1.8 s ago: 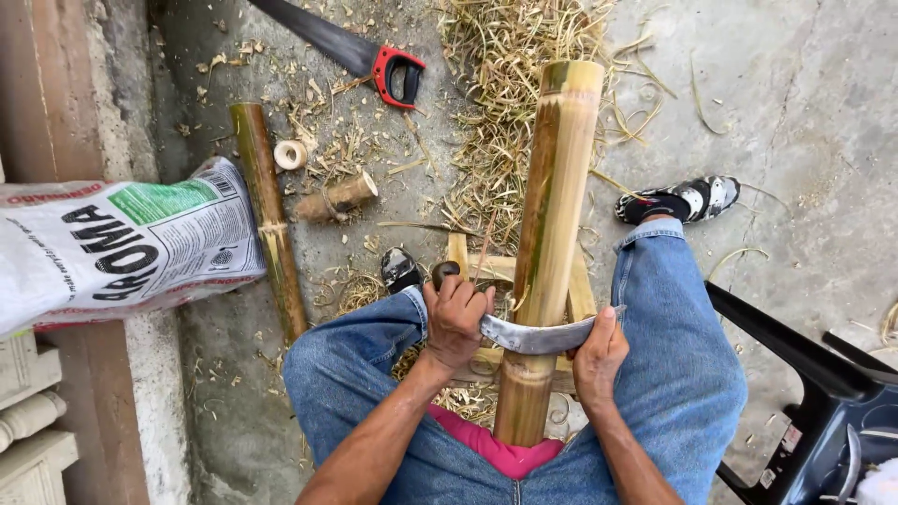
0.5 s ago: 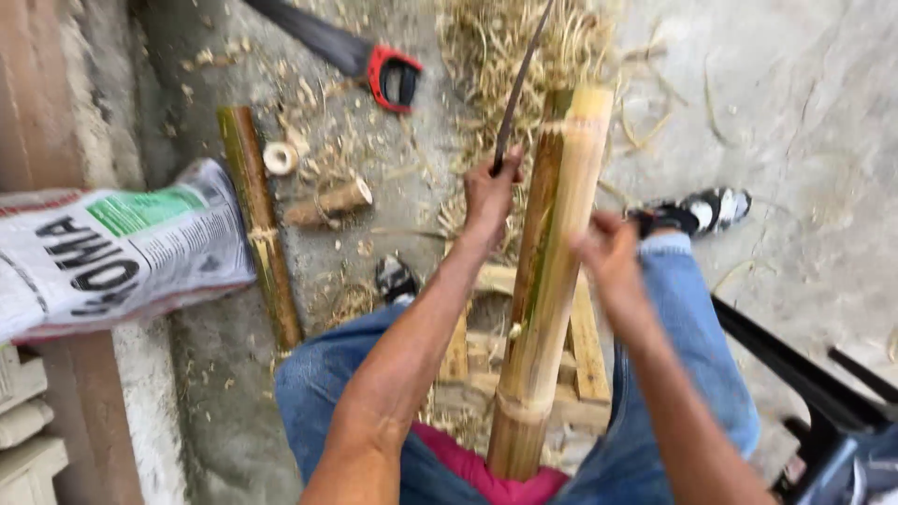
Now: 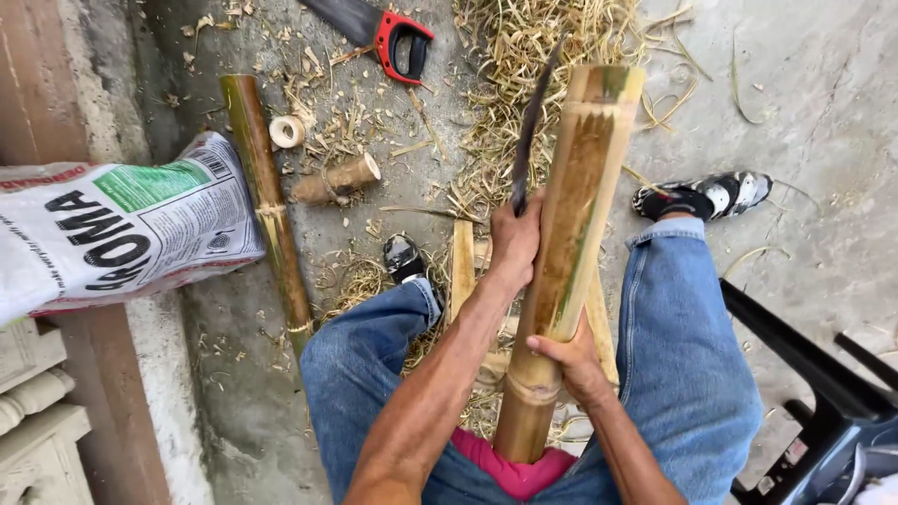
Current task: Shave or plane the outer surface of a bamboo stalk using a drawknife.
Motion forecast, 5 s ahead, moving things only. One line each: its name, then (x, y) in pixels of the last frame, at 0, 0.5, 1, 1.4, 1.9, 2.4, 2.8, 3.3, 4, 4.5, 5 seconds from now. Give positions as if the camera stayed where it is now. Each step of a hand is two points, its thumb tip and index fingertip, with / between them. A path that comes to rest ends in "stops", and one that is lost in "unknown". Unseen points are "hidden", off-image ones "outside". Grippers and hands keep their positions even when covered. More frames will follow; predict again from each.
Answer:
curved knife with wooden handle: (530, 126) (532, 326) (538, 336) (552, 210) (566, 107) (582, 36) (544, 293) (539, 313) (594, 22) (536, 352) (560, 224)
left hand: (540, 193)/(549, 212) (499, 299)/(481, 312) (511, 303)/(496, 314) (525, 168)/(508, 182) (528, 67)/(525, 79) (532, 8)/(523, 25) (513, 248)/(501, 262) (513, 265)/(496, 278) (534, 2)/(528, 11) (513, 305)/(499, 317) (534, 172)/(519, 183)
right hand: (529, 336)/(557, 290) (670, 323)/(629, 325) (631, 299)/(603, 323) (672, 167)/(638, 201) (696, 56)/(664, 93) (703, 11)/(672, 47) (641, 256)/(615, 285) (637, 287)/(606, 305) outside/(684, 32) (626, 321)/(599, 344) (670, 189)/(636, 219)

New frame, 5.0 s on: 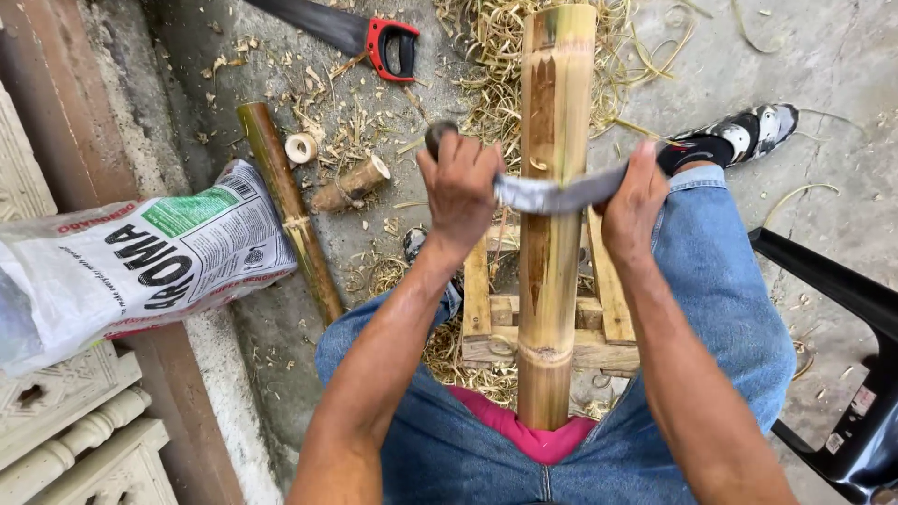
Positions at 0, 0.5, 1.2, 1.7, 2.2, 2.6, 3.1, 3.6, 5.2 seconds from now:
thick shaved bamboo stalk: (551, 222) (551, 222) (551, 222) (551, 222) (551, 222) (551, 222) (554, 246) (561, 249) (556, 231)
curved knife with wooden handle: (542, 198) (545, 81) (537, 255) (551, 7) (535, 168) (526, 49) (440, 237) (493, 253) (553, 5)
left hand: (505, 149)/(493, 164) (493, 43)/(491, 55) (503, 202)/(488, 218) outside (491, 130)/(486, 148) (477, 41)/(478, 64) (447, 275)/(448, 293) (454, 261)/(448, 271) unknown
right hand: (651, 145)/(623, 182) (660, 13)/(632, 62) (637, 216)/(602, 243) outside (641, 92)/(621, 140) outside/(634, 16) (524, 289)/(587, 249) (571, 274)/(592, 241) outside/(647, 23)

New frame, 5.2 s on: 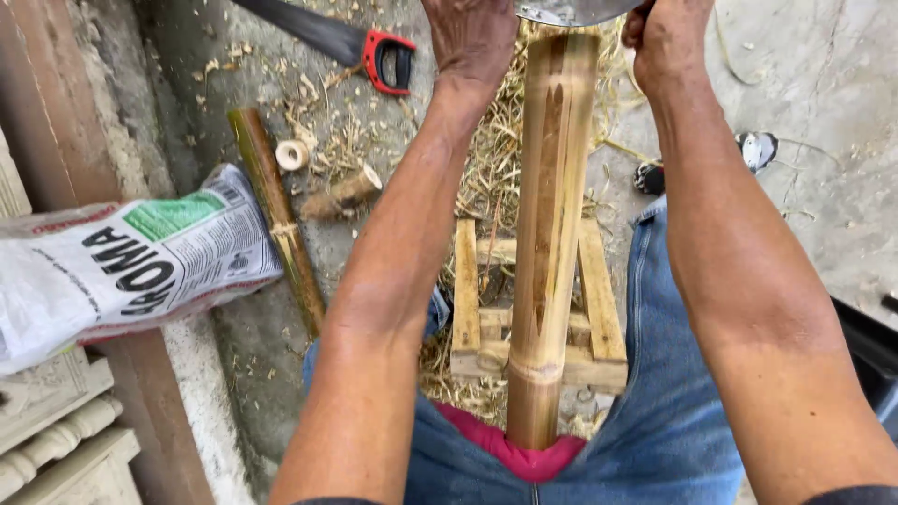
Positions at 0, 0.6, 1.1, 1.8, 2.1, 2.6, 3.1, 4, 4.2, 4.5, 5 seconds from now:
curved knife with wooden handle: (564, 11) (546, 344) (560, 204) (569, 163) (552, 340) (563, 180) (567, 15) (542, 279) (546, 216) (551, 90) (543, 273)
right hand: outside/(656, 35) (638, 309)/(605, 321) (668, 164)/(639, 191) (680, 108)/(653, 132) (642, 307)/(615, 327) (674, 135)/(643, 163) outside/(654, 35) (644, 232)/(622, 256) (658, 157)/(634, 186) (675, 9)/(651, 50) (643, 215)/(621, 248)

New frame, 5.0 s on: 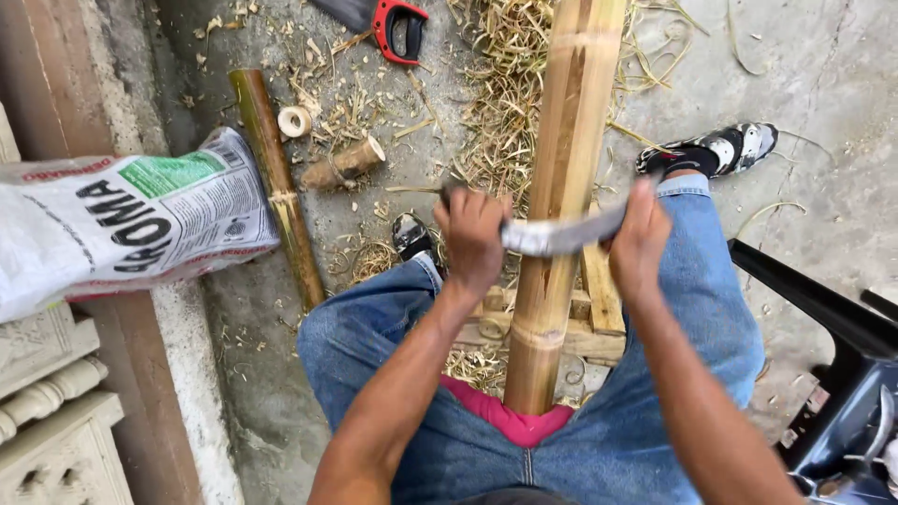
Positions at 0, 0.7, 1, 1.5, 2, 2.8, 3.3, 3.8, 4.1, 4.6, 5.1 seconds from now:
thick shaved bamboo stalk: (560, 196) (560, 196) (560, 196) (560, 196) (560, 196) (563, 228) (566, 257) (571, 219) stops
curved knife with wooden handle: (546, 238) (542, 228) (547, 145) (560, 59) (543, 268) (480, 127) (465, 191) (552, 326) (550, 329) (569, 160) (598, 7)
left hand: (512, 202)/(503, 214) (507, 190)/(498, 203) (518, 103)/(504, 123) (523, 31)/(518, 45) (512, 216)/(500, 231) (490, 160)/(487, 176) (464, 222)/(460, 231) (523, 302)/(507, 310) (523, 296)/(510, 307) (540, 115)/(525, 134) outside/(542, 2)
right hand: (646, 183)/(623, 217) (641, 183)/(619, 213) (663, 85)/(640, 125) outside/(652, 49) (638, 234)/(611, 259) (537, 240)/(601, 207) (542, 301)/(566, 261) (645, 293)/(612, 312) (639, 293)/(616, 319) (692, 98)/(659, 142) outside/(691, 6)

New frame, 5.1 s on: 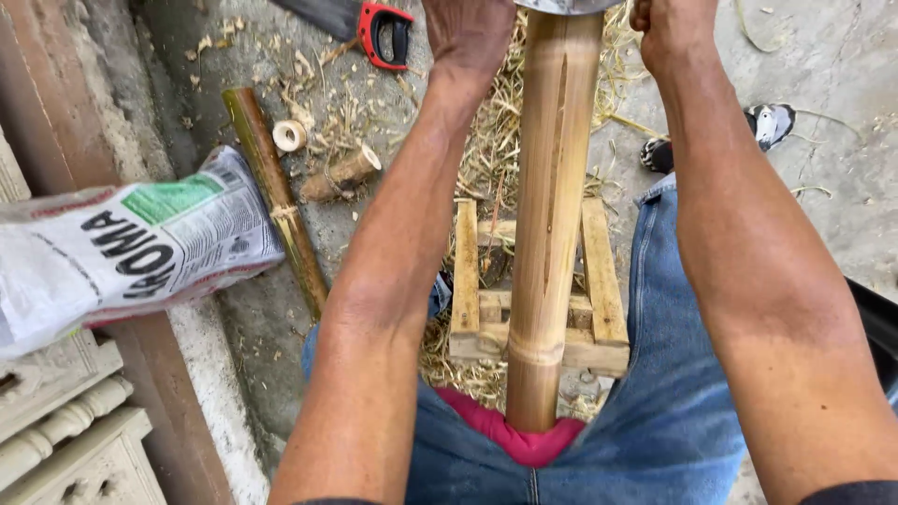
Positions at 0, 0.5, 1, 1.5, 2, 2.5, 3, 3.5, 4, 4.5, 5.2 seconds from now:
curved knife with wooden handle: (561, 6) (528, 363) (534, 219) (557, 10) (527, 345) (528, 243) (557, 28) (522, 337) (534, 117) (528, 297) (536, 143)
left hand: outside/(502, 5) (491, 322)/(479, 338) (496, 178)/(484, 194) unknown
right hand: outside (618, 318)/(600, 349) (647, 166)/(621, 206) outside (616, 305)/(598, 337) (636, 188)/(615, 228) outside/(663, 21) (614, 292)/(601, 324) (669, 30)/(641, 91) (629, 244)/(608, 282) (663, 83)/(630, 131)

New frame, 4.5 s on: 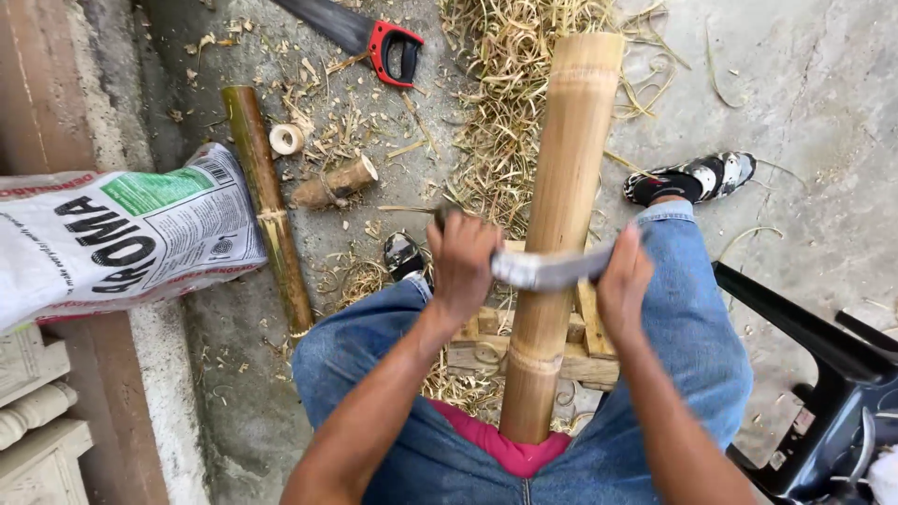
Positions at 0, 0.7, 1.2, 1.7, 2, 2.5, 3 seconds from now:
thick shaved bamboo stalk: (557, 234) (557, 234) (564, 263) (586, 256) (628, 323) (658, 300) (650, 261)
curved knife with wooden handle: (537, 272) (556, 128) (440, 121) (352, 283) (547, 344) (760, 351) (889, 405)
left hand: (502, 233)/(494, 242) (517, 79)/(509, 95) (463, 155)/(450, 159) (411, 325)/(409, 323) (559, 414)/(555, 401) outside/(672, 457) (571, 447)/(558, 417)
right hand: (632, 228)/(610, 264) (672, 82)/(639, 124) (556, 186)/(610, 161) (546, 352)/(590, 314) (534, 456)/(551, 394) (645, 451)/(649, 431) (802, 438)/(816, 442)

